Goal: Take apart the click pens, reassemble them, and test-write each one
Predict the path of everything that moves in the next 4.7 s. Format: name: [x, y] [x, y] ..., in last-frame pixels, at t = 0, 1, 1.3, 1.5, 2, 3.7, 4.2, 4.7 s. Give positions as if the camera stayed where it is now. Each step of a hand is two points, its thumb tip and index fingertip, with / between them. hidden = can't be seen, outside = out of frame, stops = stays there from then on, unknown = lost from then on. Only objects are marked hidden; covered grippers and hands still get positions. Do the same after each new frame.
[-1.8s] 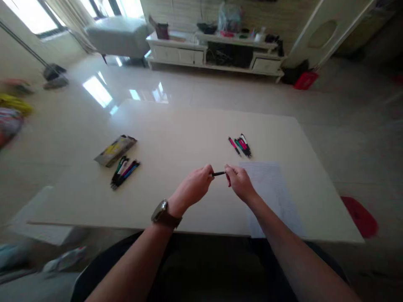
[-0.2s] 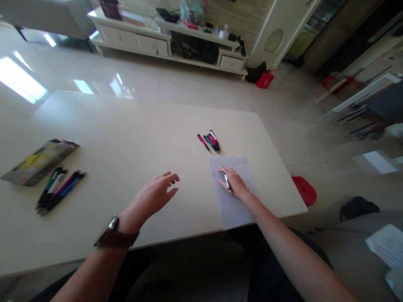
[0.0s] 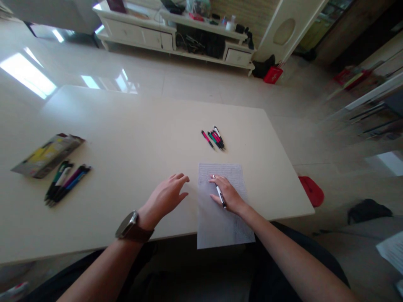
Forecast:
white click pen with black grip: [220, 195] [220, 205] [218, 207] [222, 200] [221, 183] [203, 142] stops
scribbled sheet of paper: [224, 206] [224, 219] [223, 219] [223, 220] [216, 206] [239, 179] stops
blue click pen barrel: [74, 182] [74, 182] [74, 182] [74, 182] [74, 182] [74, 182] [91, 171] [114, 157]
left hand: [187, 193]/[190, 183] [197, 208]/[200, 182] [197, 207]/[200, 182] [197, 208]/[200, 181] [191, 188]/[194, 172] [183, 232]/[186, 215] unknown
right hand: [213, 195]/[208, 183] [204, 204]/[205, 205] [203, 204]/[205, 207] [204, 197]/[207, 201] [216, 181]/[226, 194] [103, 165]/[103, 164] [70, 186]/[68, 189] [115, 165]/[110, 165]

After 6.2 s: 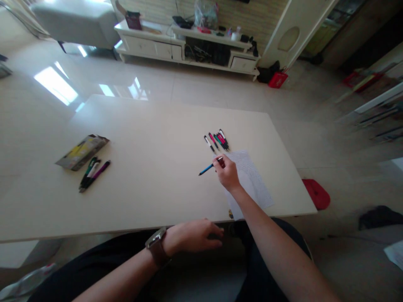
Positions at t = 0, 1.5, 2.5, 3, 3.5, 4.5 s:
blue click pen barrel: [207, 169] [195, 171] [192, 173] [193, 174] [179, 175] [164, 184]
black pen grip section: hidden [203, 170] [201, 171] [208, 170] [215, 165] [222, 161]
left hand: [216, 241]/[220, 232] [193, 172]/[194, 174] [194, 174]/[194, 176] [195, 174]/[195, 177] [183, 175]/[182, 177] [193, 178]/[196, 179]
right hand: [214, 160]/[214, 163] [203, 169]/[206, 168] [204, 167]/[206, 169] [202, 171]/[204, 168] [210, 162]/[215, 164] [224, 155]/[220, 161]

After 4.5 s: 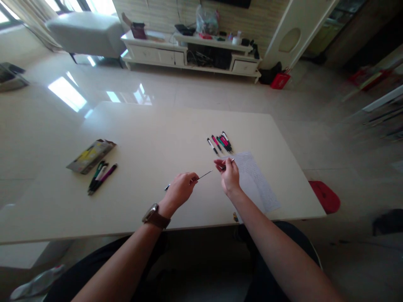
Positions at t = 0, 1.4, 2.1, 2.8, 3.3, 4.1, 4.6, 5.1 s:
blue click pen barrel: [168, 187] hidden [179, 177] hidden hidden hidden hidden hidden
thin ink refill: [204, 175] [190, 183] [186, 188] stops
black pen grip section: [225, 164] [209, 178] [210, 178] [208, 181] [202, 176] [197, 174] [189, 170] [191, 172]
small silver pen tip: [233, 159] hidden hidden hidden hidden [205, 176] [206, 177] [204, 180]
left hand: [197, 181]/[200, 181] [188, 179]/[189, 182] [178, 180]/[183, 173] [194, 181]/[198, 176] [193, 176]/[194, 179] [190, 173]/[189, 181] [186, 173]/[187, 173] [187, 173]/[187, 171]
right hand: [227, 157]/[223, 163] [198, 178]/[201, 181] [203, 179]/[205, 184] [205, 171]/[202, 178] [203, 171]/[207, 185] [198, 175]/[203, 175] [204, 178]/[205, 178] [208, 183]/[204, 183]

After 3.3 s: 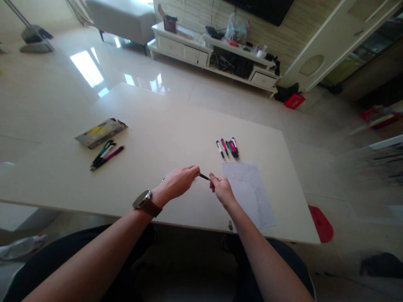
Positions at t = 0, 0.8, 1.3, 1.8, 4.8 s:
black pen grip section: [204, 177] [200, 174] [193, 169] [195, 171] [194, 172]
small silver pen tip: hidden [206, 177] [208, 179] [206, 182] [204, 169]
left hand: [198, 175]/[197, 178] [196, 171]/[192, 179] [190, 170]/[191, 171] [192, 171]/[191, 169] [229, 255]/[228, 260]
right hand: [209, 172]/[209, 187] [204, 175]/[208, 176] [208, 179]/[209, 179] [210, 185]/[207, 184] unknown

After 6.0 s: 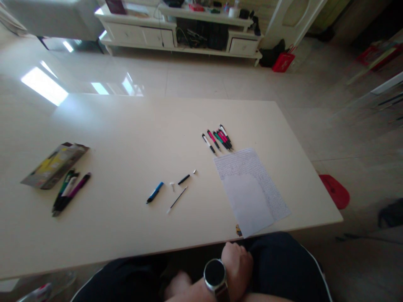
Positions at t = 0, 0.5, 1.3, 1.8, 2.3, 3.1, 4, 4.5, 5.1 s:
thin ink refill: [178, 199] [178, 199] [178, 199] [178, 199] [178, 199] [183, 191] [190, 189] [198, 179] [197, 180]
left hand: [245, 261]/[243, 266] [243, 263]/[244, 268] [164, 187]/[167, 184] [171, 184]/[174, 184] [169, 187]/[175, 187] [179, 198]/[177, 202] [191, 190]/[188, 195] [192, 194]/[189, 185] [193, 193]/[185, 181]

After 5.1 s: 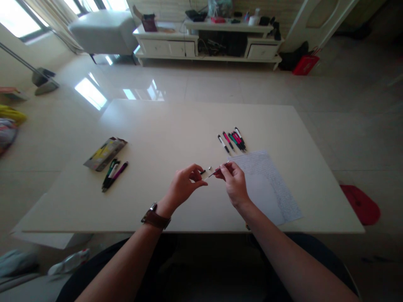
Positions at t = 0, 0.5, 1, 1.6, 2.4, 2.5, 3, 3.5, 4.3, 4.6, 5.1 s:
blue click pen barrel: hidden hidden hidden [179, 179] [194, 177] stops
left hand: [209, 184]/[203, 173] [209, 182]/[203, 173] [209, 182]/[203, 174] [182, 180]/[180, 177] [199, 177]/[199, 177] [199, 178]/[199, 177] [200, 177]/[200, 177] [203, 179]/[203, 179] stops
right hand: [221, 164]/[221, 168] [221, 165]/[222, 169] [219, 168]/[222, 170] [220, 170]/[223, 172] [222, 164]/[225, 168] [222, 165]/[225, 169] [223, 165]/[226, 168] [217, 168]/[219, 171] [215, 171]/[217, 172] [214, 171]/[215, 173] [213, 171]/[213, 172]

